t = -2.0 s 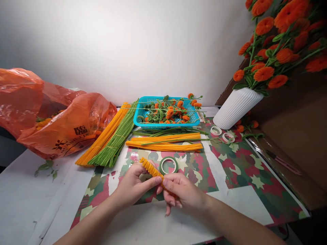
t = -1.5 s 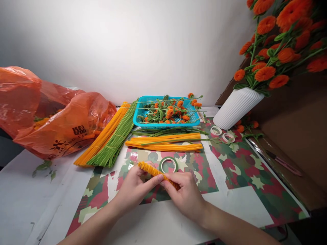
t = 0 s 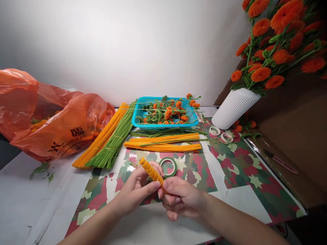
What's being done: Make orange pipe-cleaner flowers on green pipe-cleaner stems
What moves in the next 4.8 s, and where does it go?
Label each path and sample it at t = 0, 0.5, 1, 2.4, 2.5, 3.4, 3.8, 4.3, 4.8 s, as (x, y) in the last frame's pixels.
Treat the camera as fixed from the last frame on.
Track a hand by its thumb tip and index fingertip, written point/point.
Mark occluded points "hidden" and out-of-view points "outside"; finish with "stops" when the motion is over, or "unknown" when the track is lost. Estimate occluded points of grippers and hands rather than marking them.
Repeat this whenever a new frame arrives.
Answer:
left hand: (161, 181)/(161, 182) (161, 181)/(160, 170) (161, 181)/(157, 167) (164, 178)/(161, 174) (164, 179)/(160, 175) (162, 179)/(159, 180) (163, 180)/(158, 180) stops
right hand: (164, 182)/(160, 197) (164, 181)/(161, 196) (164, 180)/(160, 195) (162, 181)/(168, 193) (162, 181)/(168, 192) (164, 183)/(164, 191) stops

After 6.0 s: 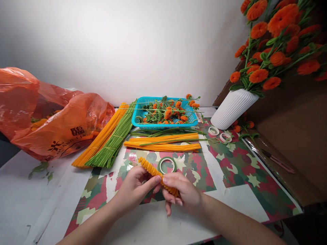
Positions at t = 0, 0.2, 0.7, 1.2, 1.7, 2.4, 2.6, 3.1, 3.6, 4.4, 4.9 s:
coiled orange pipe cleaner: (159, 176) (158, 177) (160, 184) (158, 188) (159, 194) (160, 193) (159, 196) (160, 196) (164, 208) (164, 202) (172, 215)
thin wooden stick: hidden hidden (163, 189) (159, 193) (160, 200) (161, 199) (160, 202) (161, 202) (163, 204) (166, 207) hidden
left hand: (162, 176)/(156, 188) (163, 177)/(158, 186) (154, 171)/(157, 167) (158, 175)/(160, 172) (161, 180)/(156, 181) (163, 176)/(157, 178) (150, 159)/(158, 157) (153, 164)/(156, 167) (158, 172)/(159, 180) (160, 169)/(156, 180) (151, 201)/(157, 196)
right hand: (162, 179)/(157, 195) (163, 178)/(159, 196) (166, 187)/(148, 198) (159, 202)/(153, 203) (157, 217)/(154, 210) (157, 217)/(157, 206) (156, 218)/(154, 211) (157, 213)/(154, 207) (164, 186)/(146, 196) (159, 189)/(155, 192) (169, 205)/(154, 218)

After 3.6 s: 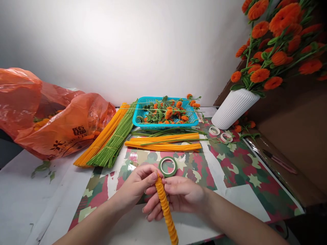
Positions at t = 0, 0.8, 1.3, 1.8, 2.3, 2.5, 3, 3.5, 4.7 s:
coiled orange pipe cleaner: (165, 207) (165, 201) (173, 215) (177, 222) (177, 233) (177, 229) (175, 221) (168, 203) (159, 194)
left hand: (159, 172)/(160, 180) (161, 169)/(157, 179) (153, 201)/(158, 195) (152, 208)/(163, 205) (156, 227)/(158, 225) (154, 230)/(157, 225) (158, 212)/(164, 209) (157, 186)/(158, 183) (152, 163)/(149, 166)
right hand: (165, 186)/(147, 195) (160, 188)/(156, 191) (170, 204)/(155, 217) (177, 212)/(164, 229) (174, 225)/(160, 229) (172, 223)/(156, 220) (173, 211)/(159, 225) (167, 194)/(155, 203) (163, 211)/(154, 207)

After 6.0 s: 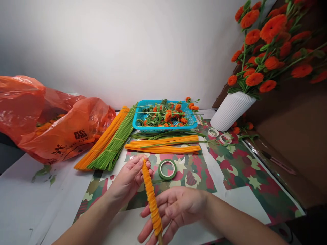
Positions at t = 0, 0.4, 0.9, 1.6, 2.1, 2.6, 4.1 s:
coiled orange pipe cleaner: (151, 195) (154, 191) (152, 186) (157, 179) (155, 178) (157, 173) (157, 175)
thin wooden stick: (153, 202) (156, 196) (154, 192) (160, 192) (158, 188) stops
left hand: (147, 161)/(147, 162) (147, 160)/(144, 162) (153, 161)/(146, 166) (156, 176)/(161, 165) (160, 176)/(159, 174) (162, 177)/(162, 174) (162, 178)/(156, 183)
right hand: (168, 217)/(143, 219) (162, 221)/(150, 217) (149, 219)/(153, 214) (165, 212)/(151, 211) (156, 208)/(153, 208) (156, 201)/(156, 202) (154, 205)/(155, 201)

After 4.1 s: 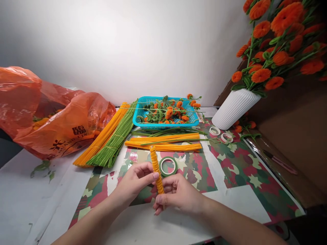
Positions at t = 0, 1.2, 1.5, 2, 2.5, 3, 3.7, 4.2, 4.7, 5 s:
coiled orange pipe cleaner: (157, 172) (155, 174) (157, 172) (145, 157) (138, 162) (133, 161) (130, 159) (102, 147) (116, 148) (125, 146)
thin wooden stick: (159, 184) hidden hidden (151, 170) (149, 177) (147, 175) (151, 176) (158, 168) (160, 157) (164, 156)
left hand: (162, 175)/(156, 180) (161, 175)/(157, 173) (162, 173)/(161, 170) (153, 164)/(154, 158) (159, 186)/(157, 175) (154, 177)/(148, 169) (148, 168)/(143, 161) (134, 153)/(129, 147) (143, 154)/(141, 161) (142, 150)/(146, 156)
right hand: (154, 203)/(155, 199) (154, 208)/(154, 204) (155, 206)/(154, 199) (161, 185)/(156, 198) (158, 189)/(157, 203) (156, 188)/(158, 200) (162, 187)/(166, 197) (182, 180)/(190, 185) (184, 148)/(181, 149) (171, 154)/(170, 145)

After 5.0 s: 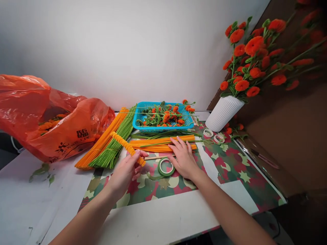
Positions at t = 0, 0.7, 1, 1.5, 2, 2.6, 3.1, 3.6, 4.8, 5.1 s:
coiled orange pipe cleaner: (128, 147) (123, 153) (127, 155) (126, 156) (130, 156) (133, 162) (134, 162) (139, 166) (141, 158) (146, 159)
green pipe-cleaner stem: (179, 144) (217, 130) (225, 141) (197, 157) (196, 162) (192, 161) (189, 163) (186, 165) (181, 163) (180, 161)
left hand: (144, 150)/(147, 156) (147, 152)/(145, 156) (149, 155)/(148, 158) (149, 155)/(146, 154) (153, 156)/(150, 157) (156, 164)/(153, 161) (155, 160)/(152, 159) (158, 165)/(155, 163) (149, 155)/(149, 153) (151, 159)/(149, 161)
right hand: (170, 154)/(168, 147) (209, 140)/(215, 130) (230, 132)/(234, 128) (190, 159)/(191, 158) (171, 161)/(171, 162) (171, 161)/(171, 165) (171, 164)/(168, 163) (169, 165)/(166, 169) (173, 163)/(171, 167) (176, 160)/(174, 163)

